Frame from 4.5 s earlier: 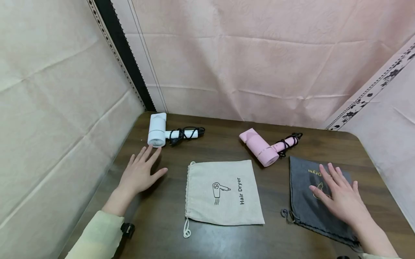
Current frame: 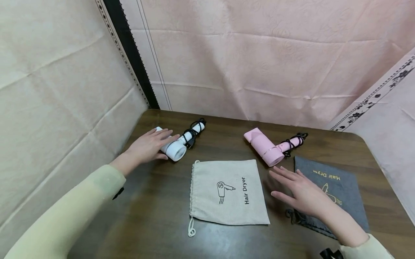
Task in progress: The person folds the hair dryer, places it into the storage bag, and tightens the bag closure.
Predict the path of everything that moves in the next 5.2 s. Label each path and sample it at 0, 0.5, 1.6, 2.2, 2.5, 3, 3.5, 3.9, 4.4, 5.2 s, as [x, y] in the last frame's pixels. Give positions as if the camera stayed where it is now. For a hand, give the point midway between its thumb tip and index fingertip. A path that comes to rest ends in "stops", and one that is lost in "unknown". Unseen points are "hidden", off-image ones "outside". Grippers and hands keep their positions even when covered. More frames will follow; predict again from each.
white hair dryer with black cord: [177, 144] [177, 144] [182, 149] [192, 148] [203, 150] [219, 154] [228, 158] [230, 159] [233, 160] [236, 165]
left hand: [172, 148] [167, 145] [175, 152] [185, 153] [195, 154] [211, 157] [218, 161] [221, 162] [224, 164] [226, 167]
right hand: [269, 183] [269, 185] [262, 181] [258, 168] [252, 158] [246, 136] [248, 127] [247, 125] [248, 126] [250, 131]

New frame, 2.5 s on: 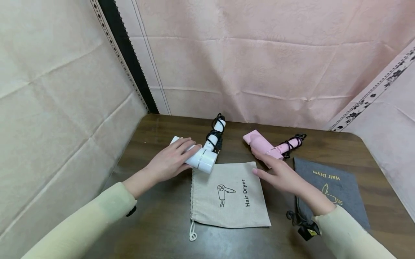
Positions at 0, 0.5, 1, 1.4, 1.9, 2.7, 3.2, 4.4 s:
white hair dryer with black cord: [203, 153] [219, 157] [228, 160] [230, 161] [233, 162] [235, 167] [237, 167] [245, 168]
left hand: [195, 157] [210, 160] [218, 164] [221, 164] [224, 166] [226, 169] [228, 168] [235, 169]
right hand: [251, 160] [245, 138] [247, 129] [246, 127] [246, 128] [249, 133] [250, 131] [254, 133]

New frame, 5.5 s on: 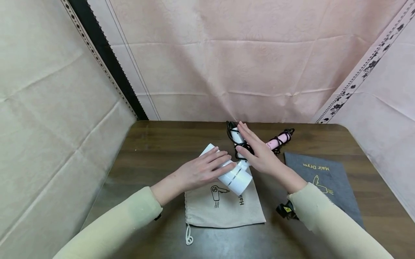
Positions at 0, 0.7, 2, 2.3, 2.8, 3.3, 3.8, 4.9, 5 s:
white hair dryer with black cord: [234, 167] [232, 168] [230, 168] [220, 158] [201, 146] [197, 143] [196, 143] [192, 143] [192, 143]
left hand: [226, 171] [225, 172] [223, 172] [215, 164] [200, 154] [195, 149] [194, 149] [184, 148] [183, 150]
right hand: [236, 136] [232, 138] [226, 145] [227, 140] [234, 147] [235, 161] [233, 167] [235, 174] [234, 174]

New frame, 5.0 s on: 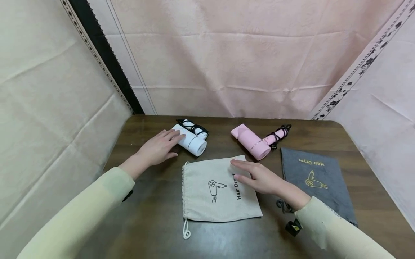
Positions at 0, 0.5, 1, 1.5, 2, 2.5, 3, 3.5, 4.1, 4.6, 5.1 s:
left hand: [180, 146] [181, 162] [183, 171] [179, 171] [180, 175] [183, 176] [184, 175] [186, 174] [202, 170] [213, 167] [216, 166]
right hand: [232, 169] [232, 170] [233, 171] [227, 181] [227, 187] [229, 187] [229, 187] [229, 184] [219, 179] stops

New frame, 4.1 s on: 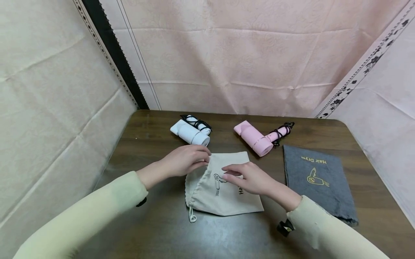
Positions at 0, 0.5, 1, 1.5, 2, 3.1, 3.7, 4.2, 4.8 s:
left hand: [205, 165] [216, 162] [219, 161] [215, 158] [196, 148] [198, 133] [191, 139] [180, 140] [181, 136]
right hand: [222, 173] [219, 176] [219, 173] [222, 172] [227, 168] stops

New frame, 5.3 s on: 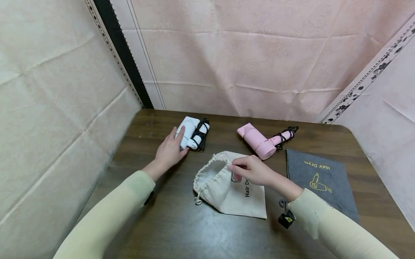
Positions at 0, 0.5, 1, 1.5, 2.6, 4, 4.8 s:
white hair dryer with black cord: [193, 134] [191, 136] [183, 141] [179, 152] [193, 163] [207, 186] [210, 177]
beige drawstring storage bag: [230, 186] [230, 185] [231, 184] [230, 184] [235, 184] [248, 186] [246, 183]
left hand: [184, 137] [181, 137] [170, 141] [164, 151] [179, 162] [195, 185] [198, 175]
right hand: [230, 173] [231, 172] [231, 170] [230, 167] [232, 165] [231, 166] [227, 166]

